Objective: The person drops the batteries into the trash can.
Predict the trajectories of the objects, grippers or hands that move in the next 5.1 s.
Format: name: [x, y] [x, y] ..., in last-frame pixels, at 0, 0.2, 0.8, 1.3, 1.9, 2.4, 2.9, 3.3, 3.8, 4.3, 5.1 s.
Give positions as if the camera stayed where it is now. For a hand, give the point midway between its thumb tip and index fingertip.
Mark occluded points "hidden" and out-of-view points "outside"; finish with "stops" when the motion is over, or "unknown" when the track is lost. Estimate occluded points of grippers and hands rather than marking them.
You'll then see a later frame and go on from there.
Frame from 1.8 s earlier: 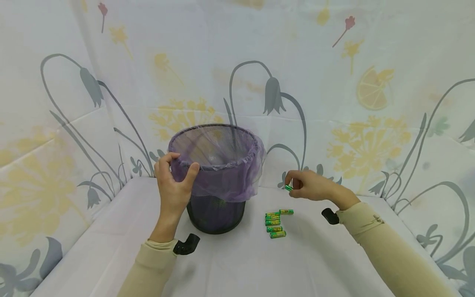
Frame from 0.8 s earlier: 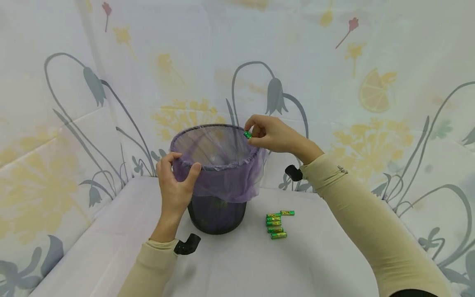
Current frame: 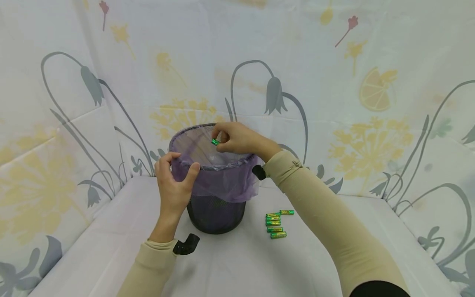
right hand: [218, 144] [215, 147] [213, 148] [213, 145] [242, 140] [274, 146] [277, 171] [276, 187] [278, 198] [282, 205] [286, 211]

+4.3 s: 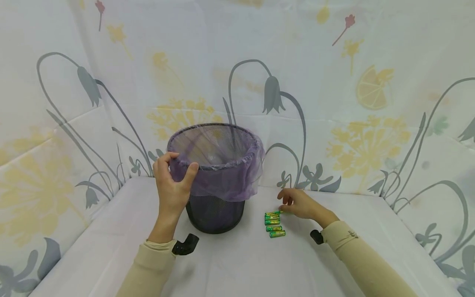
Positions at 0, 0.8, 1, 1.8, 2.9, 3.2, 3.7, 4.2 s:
green and yellow battery: [285, 211] [284, 210] [284, 211] [283, 212] [285, 190] [281, 172] [269, 140] [237, 133]
right hand: [281, 204] [285, 210] [285, 211] [283, 213] [286, 192] [281, 174] [270, 144] [238, 137]

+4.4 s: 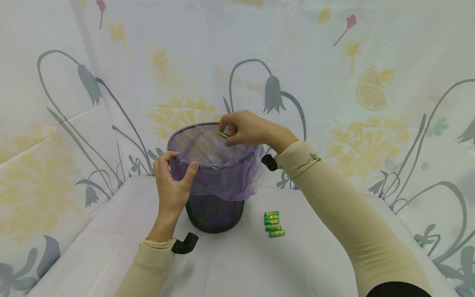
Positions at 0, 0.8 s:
green and yellow battery: [223, 135] [207, 148]
right hand: [226, 139] [209, 150]

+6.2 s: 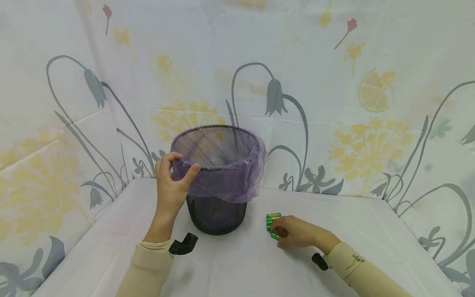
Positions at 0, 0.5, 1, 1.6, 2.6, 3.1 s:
green and yellow battery: [275, 237] [275, 239] [275, 235] [273, 192] [241, 143] [223, 142]
right hand: [276, 238] [276, 239] [277, 236] [274, 193] [245, 145] [227, 144]

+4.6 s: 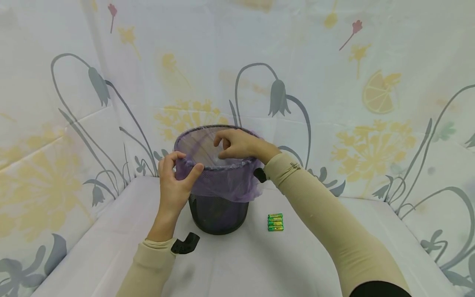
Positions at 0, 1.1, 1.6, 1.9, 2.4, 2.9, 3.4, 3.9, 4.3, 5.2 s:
right hand: [219, 151] [260, 157] [270, 180] [273, 196] [272, 218] [273, 226] [273, 231] [273, 231] [274, 231] [273, 235]

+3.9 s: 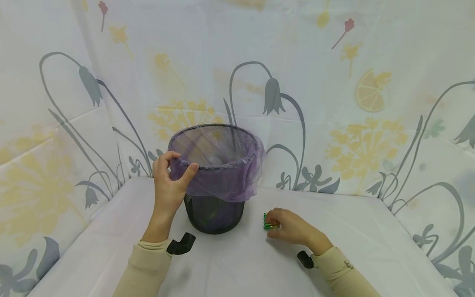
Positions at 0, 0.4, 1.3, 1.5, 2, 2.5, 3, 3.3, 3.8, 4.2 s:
green and yellow battery: [271, 227] [271, 227] [269, 233] [267, 236] [268, 238] [268, 224] [270, 181] [259, 150] [226, 137] [215, 142]
right hand: [269, 229] [270, 229] [269, 233] [267, 238] [267, 241] [269, 227] [270, 185] [259, 154] [226, 142] [215, 145]

